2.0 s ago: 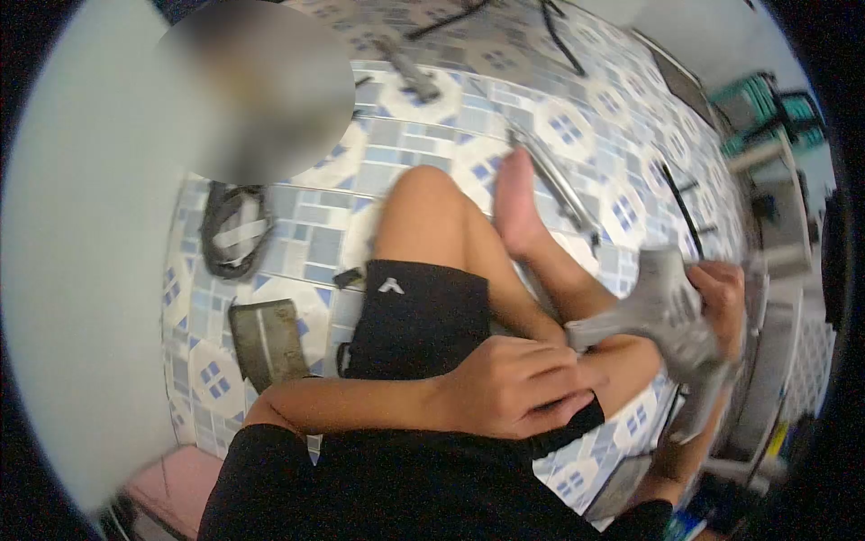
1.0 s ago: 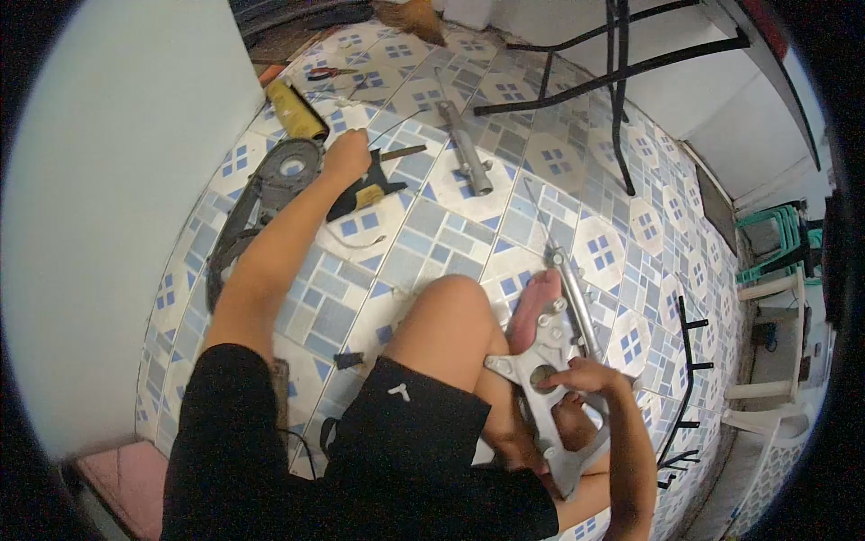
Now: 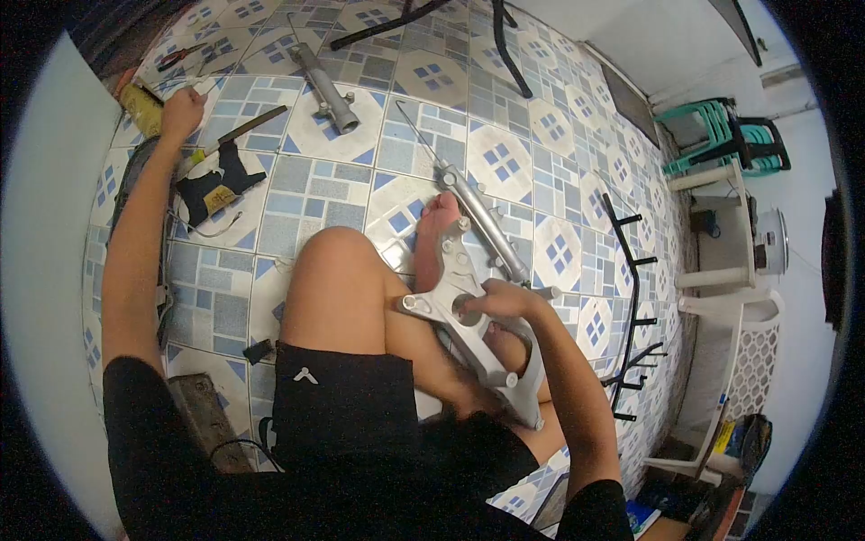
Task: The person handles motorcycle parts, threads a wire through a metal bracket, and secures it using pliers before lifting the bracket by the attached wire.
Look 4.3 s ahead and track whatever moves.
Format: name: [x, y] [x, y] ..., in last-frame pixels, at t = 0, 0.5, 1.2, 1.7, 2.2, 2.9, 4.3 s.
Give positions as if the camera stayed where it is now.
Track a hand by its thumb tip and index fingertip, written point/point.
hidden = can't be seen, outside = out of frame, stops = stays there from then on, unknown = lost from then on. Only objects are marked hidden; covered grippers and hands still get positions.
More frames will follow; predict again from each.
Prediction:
silver metal bracket: [469, 318] [461, 348] [442, 398] [490, 360] [472, 364] [455, 353] [420, 370]
dark wire with looped end: [203, 92] [227, 151] [399, 404] [364, 364] [343, 378] [329, 384] [287, 418]
left hand: [203, 97]/[194, 98] [224, 280]/[229, 278] [343, 424]/[367, 414] [307, 396]/[307, 384] [282, 391]/[286, 378] [285, 385]/[285, 379] [271, 417]/[297, 409]
right hand: [461, 308]/[479, 305] [466, 342]/[486, 324] [454, 413]/[453, 385] [463, 390]/[456, 380] [448, 389]/[448, 382] [441, 374]/[441, 370] [434, 373]/[425, 362]

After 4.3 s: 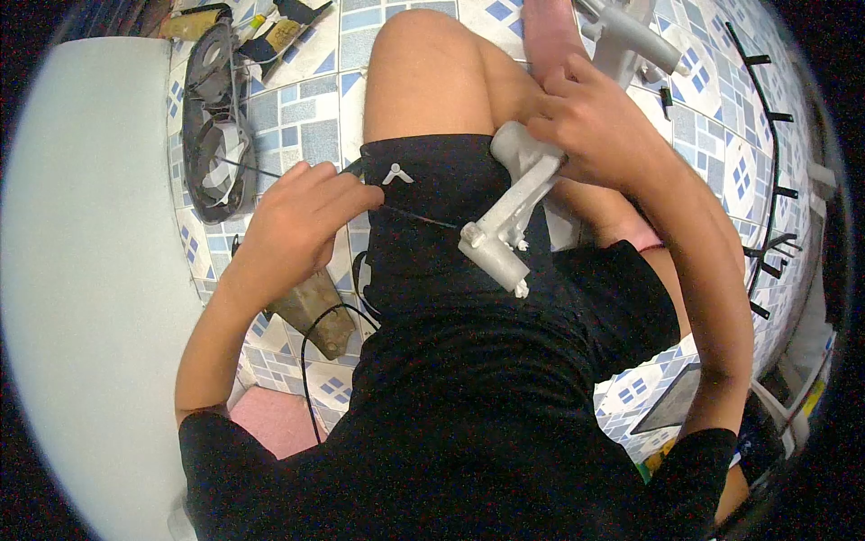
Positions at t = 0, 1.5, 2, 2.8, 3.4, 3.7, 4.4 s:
silver metal bracket: [547, 149] [545, 162] [543, 155] [564, 101] [564, 100] [564, 100] [551, 143]
dark wire with looped end: [338, 192] [354, 168] [371, 165] [341, 157] [343, 156] [346, 157] [358, 170]
left hand: [336, 215]/[368, 195] [369, 212]/[408, 201] [373, 197]/[408, 190] [357, 195]/[396, 177] [365, 197]/[402, 185] [368, 197]/[404, 186] [372, 203]/[408, 196]
right hand: [568, 155]/[552, 134] [568, 156]/[545, 136] [566, 155]/[538, 126] [489, 230]/[486, 211] [489, 230]/[481, 216] [493, 237]/[483, 216] [488, 84]/[490, 63]

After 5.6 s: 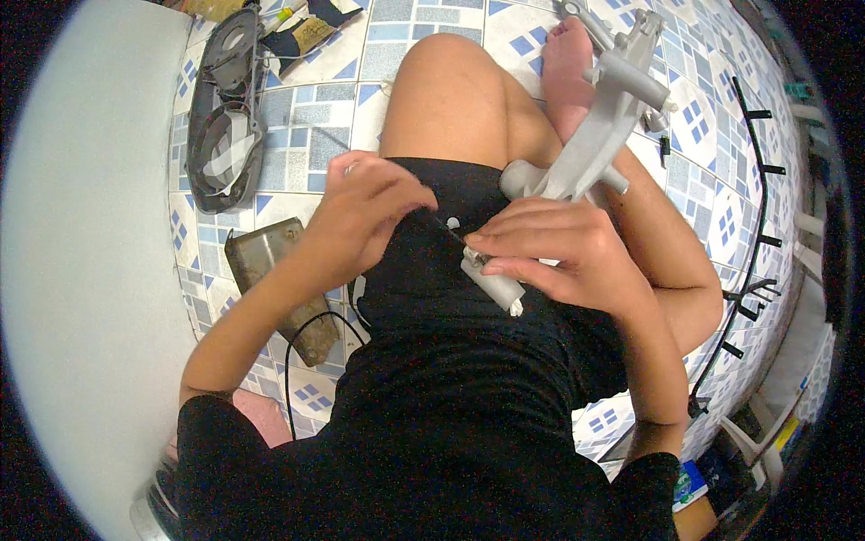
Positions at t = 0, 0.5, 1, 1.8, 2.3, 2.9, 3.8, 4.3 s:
silver metal bracket: [588, 149] [585, 152] [590, 155] [591, 142] [601, 149] [604, 132] [565, 114] [578, 67]
dark wire with looped end: [378, 176] [418, 168] [400, 171] [411, 176] [412, 178] [406, 162] [424, 202] [407, 121]
left hand: [403, 220]/[427, 213] [431, 179]/[451, 201] [437, 201]/[452, 223] [456, 211]/[475, 222] [438, 185]/[463, 197] [436, 177]/[458, 194] outside outside
right hand: [495, 268]/[484, 247] [490, 270]/[485, 249] [508, 280]/[497, 254] [504, 297]/[504, 277] [509, 299]/[505, 265] [514, 248]/[481, 223] [461, 250]/[456, 236] [441, 181]/[436, 166]

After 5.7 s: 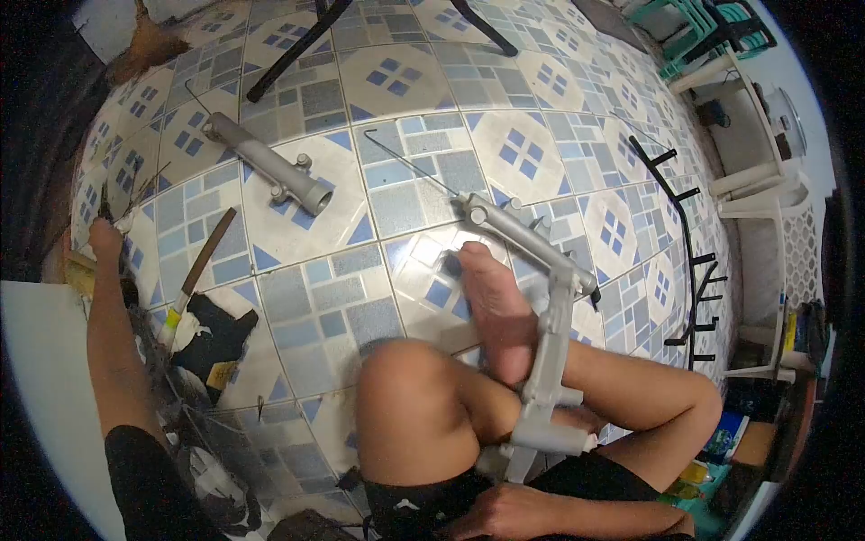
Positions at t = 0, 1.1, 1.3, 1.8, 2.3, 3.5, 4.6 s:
silver metal bracket: [547, 372] [560, 424] [555, 445] [485, 499] stops
dark wire with looped end: hidden hidden hidden outside hidden [377, 500] [373, 475]
long-nose pliers: [104, 210] [179, 479] [220, 470] [281, 505] [377, 540] [584, 469] [551, 523]
left hand: [107, 230]/[104, 229] [217, 540]/[216, 529] [254, 535]/[250, 522] outside outside [356, 524]/[354, 518] [336, 489]/[342, 474]
right hand: outside/[475, 537] outside outside/[460, 534] [436, 514]/[420, 504] outside/[404, 528] [593, 502]/[589, 495] outside/[564, 530]

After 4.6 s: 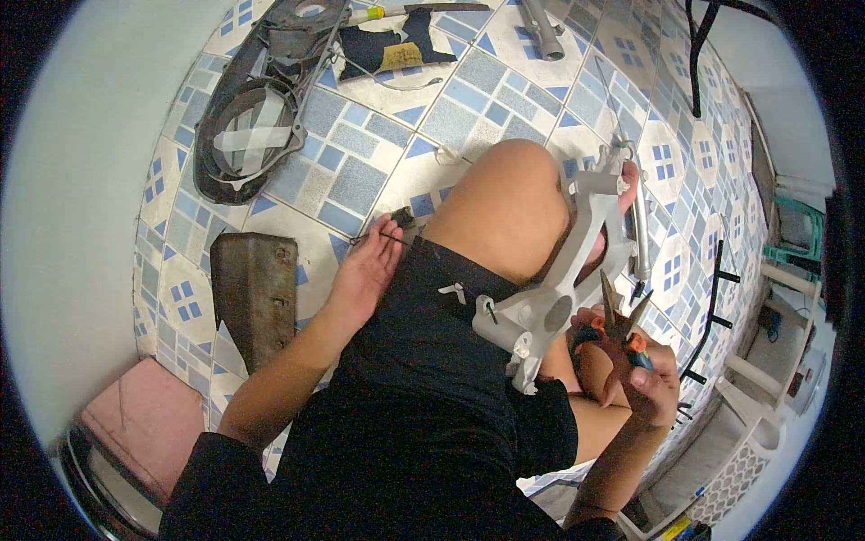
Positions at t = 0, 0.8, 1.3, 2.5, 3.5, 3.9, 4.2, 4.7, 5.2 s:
dark wire with looped end: [409, 245] [403, 252] [445, 306] [468, 369] [462, 366] [463, 368] [463, 371] [489, 390] [495, 388]
long-nose pliers: [618, 335] [600, 367] [625, 429] [522, 463] [524, 459] stops
left hand: [369, 227]/[385, 221] [330, 210]/[360, 214] [357, 252]/[396, 253] [418, 324]/[432, 308] [415, 320]/[429, 309] [417, 324]/[430, 309] [420, 325]/[442, 315] [492, 371]/[504, 361] [497, 364]/[508, 364]
right hand: [644, 370]/[610, 369] [612, 398]/[598, 393] [634, 459]/[625, 436] [523, 483]/[515, 484] [522, 485]/[516, 487] [523, 483]/[517, 485] [521, 477]/[515, 480] [521, 478]/[518, 476] [524, 476]/[523, 465]

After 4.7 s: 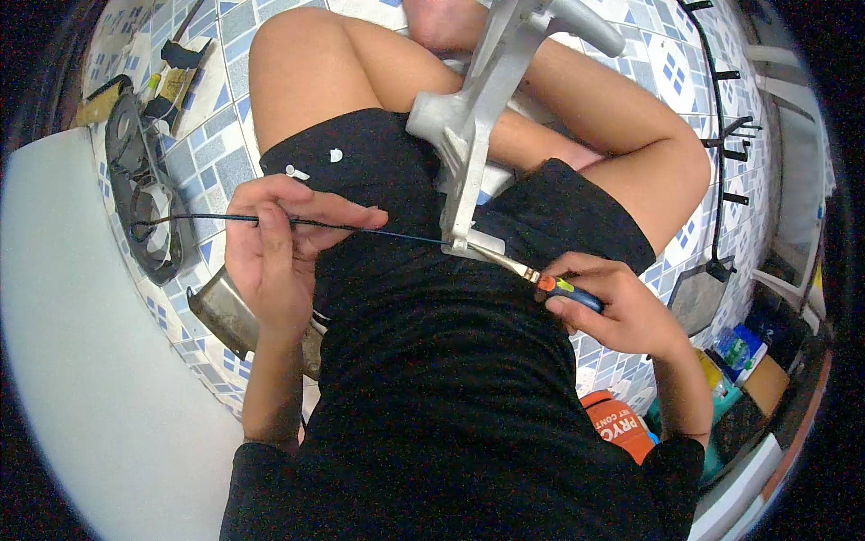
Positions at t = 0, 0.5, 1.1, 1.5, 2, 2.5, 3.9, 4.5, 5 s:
dark wire with looped end: [297, 222] [303, 214] [321, 212] [336, 201] [349, 210] [342, 213] [339, 225] [334, 226] [328, 223]
long-nose pliers: [543, 281] [545, 271] [545, 273] [553, 275] [567, 274] [571, 280] [557, 278] stops
left hand: [253, 202]/[291, 180] [259, 191]/[300, 178] [278, 178]/[316, 168] [305, 169]/[338, 159] [332, 188]/[353, 176] [312, 190]/[336, 181] [314, 211]/[333, 201] [310, 211]/[328, 204] [301, 205]/[320, 199]
right hand: [553, 307]/[558, 305] [560, 301]/[555, 285] [559, 301]/[560, 294] [568, 304]/[566, 300] [584, 303]/[592, 307] [585, 309]/[579, 295] [574, 307]/[567, 291] [568, 305]/[569, 298] [565, 301]/[568, 292]

